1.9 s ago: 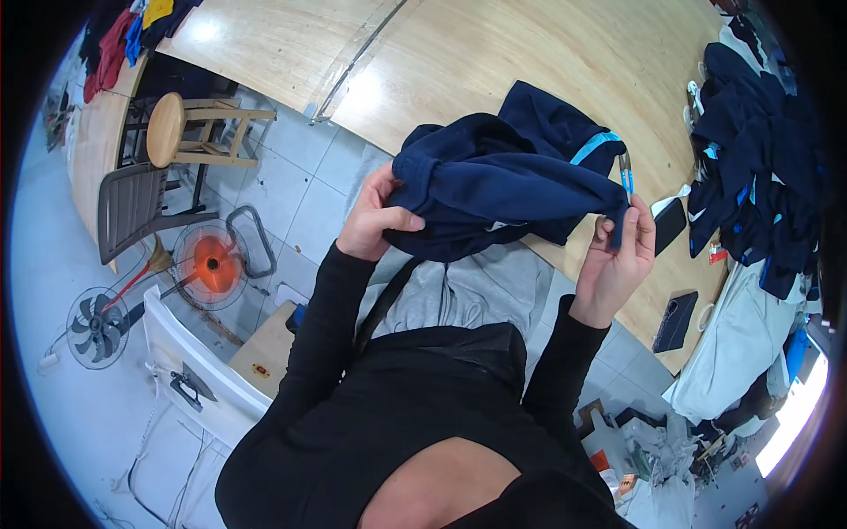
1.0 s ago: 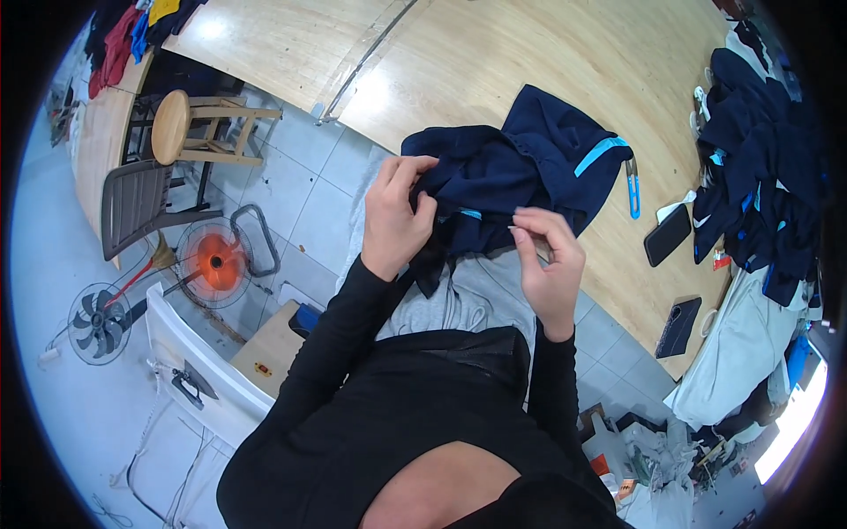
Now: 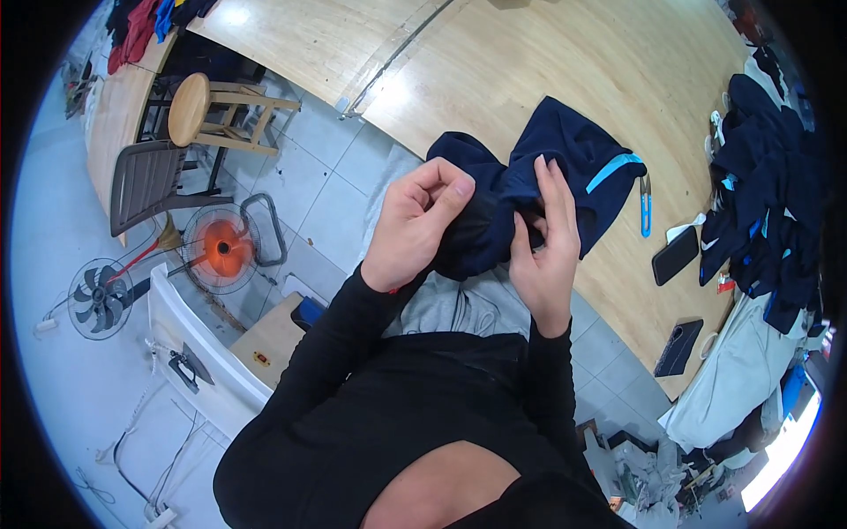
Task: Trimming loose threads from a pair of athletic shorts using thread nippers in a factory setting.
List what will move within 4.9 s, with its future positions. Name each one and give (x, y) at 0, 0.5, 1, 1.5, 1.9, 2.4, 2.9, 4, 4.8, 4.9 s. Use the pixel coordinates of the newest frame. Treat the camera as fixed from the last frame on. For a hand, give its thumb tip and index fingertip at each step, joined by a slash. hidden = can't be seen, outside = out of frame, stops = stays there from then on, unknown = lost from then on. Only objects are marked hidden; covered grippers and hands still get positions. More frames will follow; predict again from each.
navy athletic shorts with light blue stripes: (523, 185) (523, 192) (549, 217) (535, 199) (524, 234) (515, 207) (521, 202) (546, 136) (483, 137) (479, 108)
left hand: (466, 180)/(470, 195) (441, 164)/(448, 177) (509, 249)/(546, 197) (505, 258)/(510, 215) (499, 244)/(496, 235) (479, 203)/(484, 185) (494, 204)/(476, 173) (473, 212)/(482, 160) (533, 234)/(537, 220) (512, 157)/(515, 140)
right hand: (516, 216)/(544, 160) (558, 211)/(580, 185) (606, 234)/(590, 219) (528, 239)/(538, 231) (593, 242)/(576, 256) (520, 290)/(525, 261) (555, 218)/(553, 195) (593, 227)/(602, 206) (462, 296)/(456, 255) (506, 284)/(505, 258)

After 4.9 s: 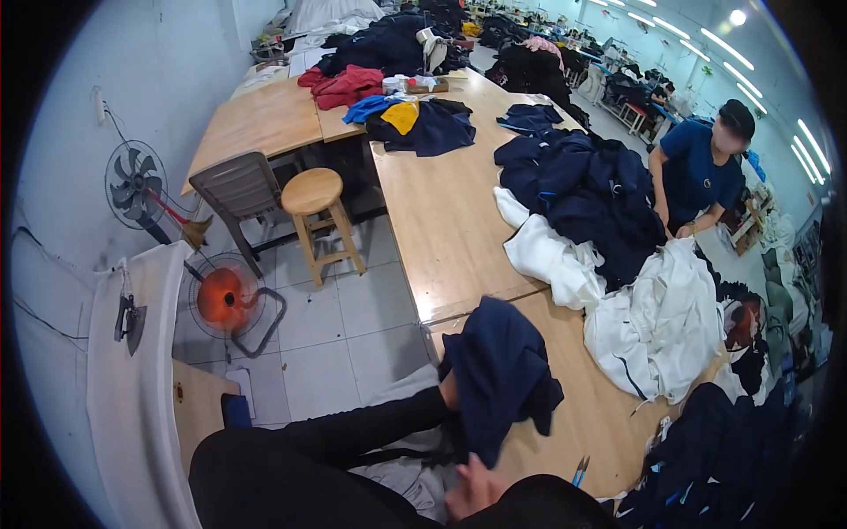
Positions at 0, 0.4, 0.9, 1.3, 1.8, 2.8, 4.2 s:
navy athletic shorts with light blue stripes: (500, 373) (500, 395) (496, 401) (496, 404) (510, 400) (517, 409) (518, 417)
left hand: (499, 414)/(507, 403) (478, 443)/(497, 428) (476, 411)/(479, 377) (476, 402)/(475, 374) (476, 387)/(471, 377) (495, 438)/(514, 418) (491, 438)/(491, 420)
right hand: (455, 487)/(464, 469) (556, 451)/(559, 456) (528, 461)/(545, 448) (527, 473)/(548, 454) (522, 464)/(539, 451) (527, 454)/(546, 449) (552, 461)/(540, 464)

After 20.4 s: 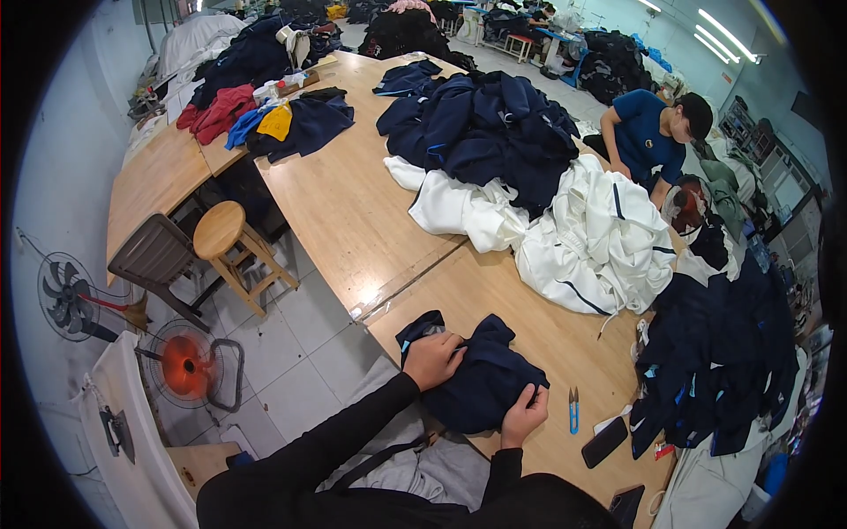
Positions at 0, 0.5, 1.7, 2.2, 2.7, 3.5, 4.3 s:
right hand: (533, 384)/(528, 391) (533, 384)/(527, 391) (532, 385)/(529, 389) (533, 383)/(529, 390) (534, 387)/(529, 393) (520, 430)/(517, 418) (516, 419)/(517, 415)

